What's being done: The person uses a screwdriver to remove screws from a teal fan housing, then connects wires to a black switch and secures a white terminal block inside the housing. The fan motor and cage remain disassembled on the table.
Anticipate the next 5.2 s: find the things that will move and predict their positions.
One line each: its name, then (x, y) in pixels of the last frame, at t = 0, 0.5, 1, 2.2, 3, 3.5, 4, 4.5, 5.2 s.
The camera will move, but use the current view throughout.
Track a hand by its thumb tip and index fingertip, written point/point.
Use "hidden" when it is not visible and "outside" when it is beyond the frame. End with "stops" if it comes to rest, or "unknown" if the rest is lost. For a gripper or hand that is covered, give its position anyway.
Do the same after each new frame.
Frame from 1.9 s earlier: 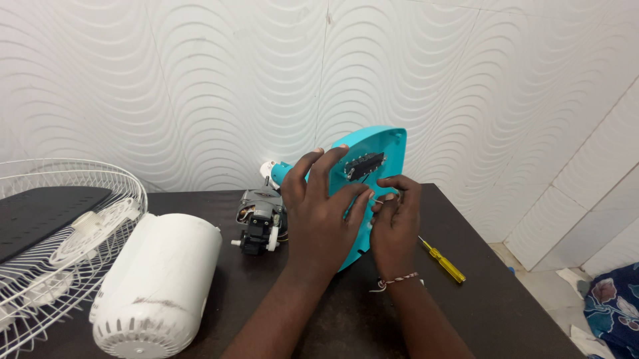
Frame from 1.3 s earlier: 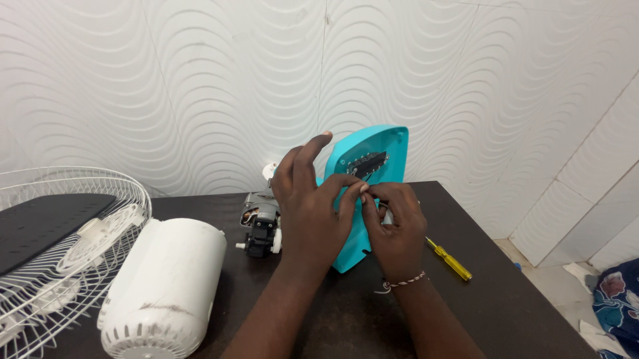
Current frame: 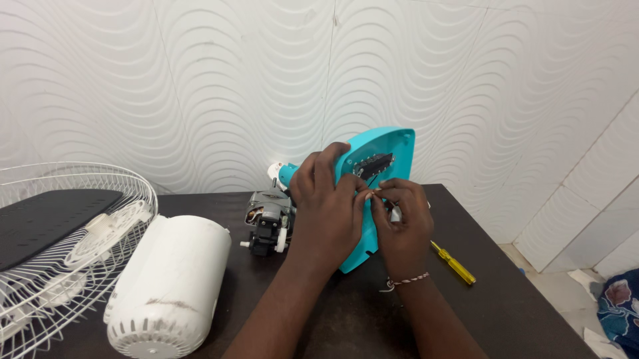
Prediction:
teal fan base housing: (371, 193) (369, 194) (368, 196) (362, 193) (360, 193) (359, 194) (355, 195) (355, 194) (350, 196)
thin white wire: (384, 202) (383, 203) (398, 201) (394, 195) (374, 202) (376, 201) (371, 202) (369, 202) (377, 208)
left hand: (368, 192)/(360, 187) (363, 193)/(360, 182) (347, 183)/(349, 176) (387, 204)/(378, 193) (364, 198)/(353, 188) (364, 198)/(360, 192) (361, 200)/(350, 189) (360, 198)/(347, 188) (352, 195)/(353, 199)
right hand: (372, 198)/(380, 194) (368, 197)/(370, 188) (378, 188)/(383, 185) (376, 201)/(378, 183) (354, 199)/(357, 189) (356, 197)/(358, 189) (353, 200)/(354, 188) (347, 199)/(351, 189) (359, 205)/(359, 198)

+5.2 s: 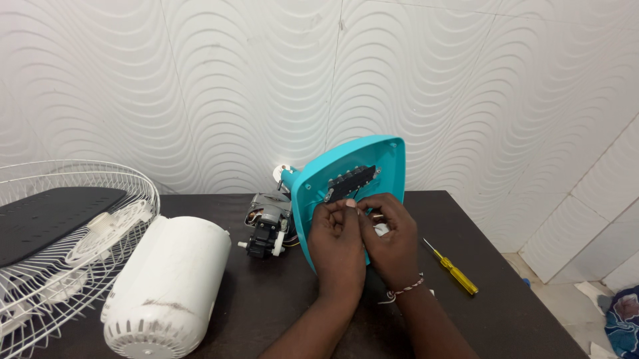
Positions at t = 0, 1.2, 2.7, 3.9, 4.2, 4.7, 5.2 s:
teal fan base housing: (348, 203) (346, 201) (342, 203) (324, 201) (323, 200) (322, 202) (318, 203)
thin white wire: (375, 216) (365, 221) (360, 220) (346, 226) (347, 224) (343, 229) (340, 225)
left hand: (351, 203)/(352, 206) (339, 207)/(341, 199) (339, 206)/(337, 195) (317, 205)/(321, 208) (312, 206)/(320, 206) (316, 205)/(313, 200) (312, 208)/(321, 208)
right hand: (357, 213)/(358, 206) (346, 207)/(351, 196) (341, 205)/(345, 198) (328, 211)/(327, 202) (327, 209)/(331, 202) (330, 211)/(325, 201) (326, 208)/(322, 199)

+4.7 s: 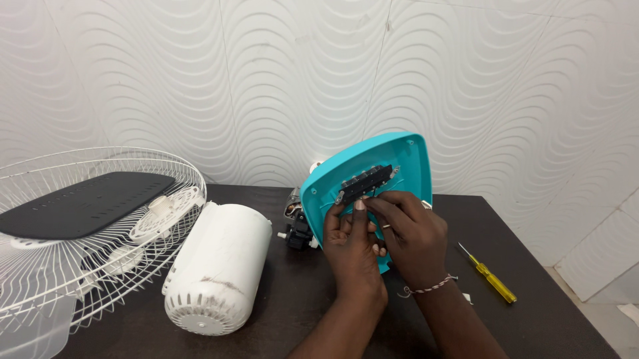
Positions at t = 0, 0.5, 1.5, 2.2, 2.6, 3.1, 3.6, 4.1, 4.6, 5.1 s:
teal fan base housing: (367, 198) (363, 199) (371, 201) (367, 204) (349, 206) (343, 227) (348, 234) (349, 241) stops
thin white wire: (385, 226) (383, 222) (393, 215) (392, 212) (366, 221) (373, 216) (371, 223) (368, 238) (361, 269) (350, 278)
left hand: (359, 202)/(355, 197) (355, 205)/(362, 205) (351, 206)/(367, 203) (348, 201)/(362, 199) (332, 208)/(338, 204) (339, 215)/(344, 205) (341, 234)/(337, 214) (337, 261)/(341, 255) (324, 263)/(324, 251) (331, 269)/(328, 267)
right hand: (374, 208)/(371, 198) (371, 205)/(369, 196) (365, 208)/(376, 194) (361, 208)/(376, 192) (345, 214)/(347, 203) (348, 212)/(351, 206) (344, 221)/(347, 210) (338, 237)/(346, 210) (336, 261)/(346, 240) (341, 265)/(338, 257)

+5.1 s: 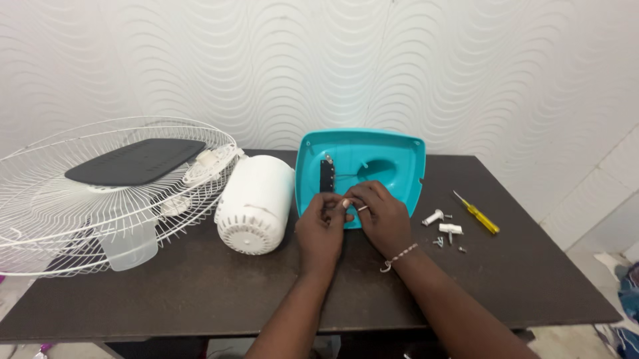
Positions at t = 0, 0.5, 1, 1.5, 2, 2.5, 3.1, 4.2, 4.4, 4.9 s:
thin white wire: (361, 208) (349, 203) (350, 188) (346, 188) (358, 188) (351, 200) (352, 202) (354, 189) stops
left hand: (345, 202)/(343, 202) (328, 195)/(329, 200) (333, 196)/(329, 201) (330, 196)/(325, 200) (344, 201)/(334, 190) (332, 195)/(328, 201) (334, 192)/(329, 199) (323, 190)/(319, 189) (327, 195)/(318, 184) (327, 193)/(321, 187)
right hand: (353, 198)/(351, 191) (344, 201)/(342, 193) (342, 186)/(343, 181) (339, 188)/(339, 183) (350, 191)/(350, 185) (344, 200)/(344, 193) (342, 203)/(345, 196) (344, 188)/(347, 181) (341, 188)/(342, 182) (336, 188)/(340, 182)

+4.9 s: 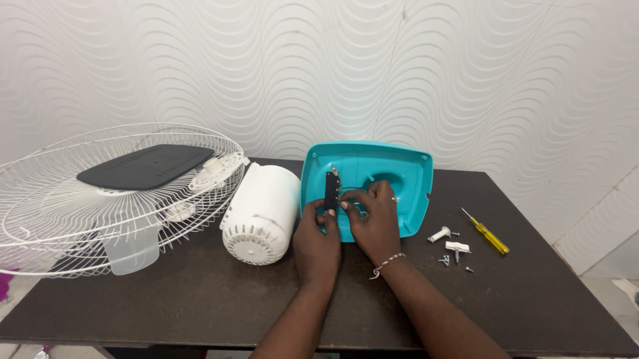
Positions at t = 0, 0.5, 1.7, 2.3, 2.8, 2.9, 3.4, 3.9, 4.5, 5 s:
left hand: (332, 210)/(326, 204) (331, 211)/(325, 206) (333, 209)/(326, 205) (341, 204)/(326, 207) (344, 206)/(325, 208) (342, 206)/(324, 207) (342, 209)/(326, 205) (340, 205)/(327, 205) stops

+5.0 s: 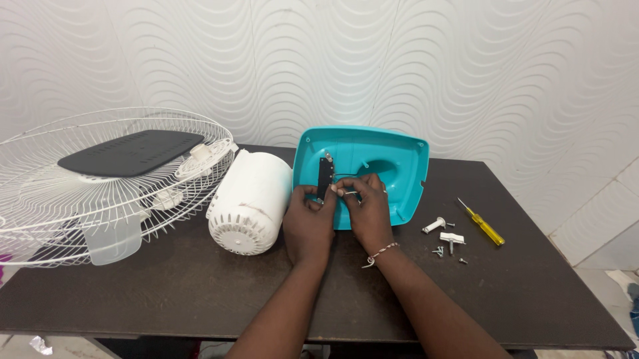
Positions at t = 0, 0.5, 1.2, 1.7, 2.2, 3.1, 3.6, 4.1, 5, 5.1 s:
left hand: (334, 190)/(317, 195) (335, 193)/(315, 194) (336, 195)/(316, 192) (334, 194)/(315, 193) (330, 196)/(306, 192) (349, 196)/(345, 195) (328, 189)/(326, 193) (354, 200)/(350, 186) (350, 202)/(338, 196) (351, 204)/(342, 189)
right hand: (336, 191)/(339, 186) (336, 192)/(338, 187) (340, 194)/(339, 182) (342, 194)/(342, 182) (356, 190)/(355, 187) (353, 192)/(355, 193) stops

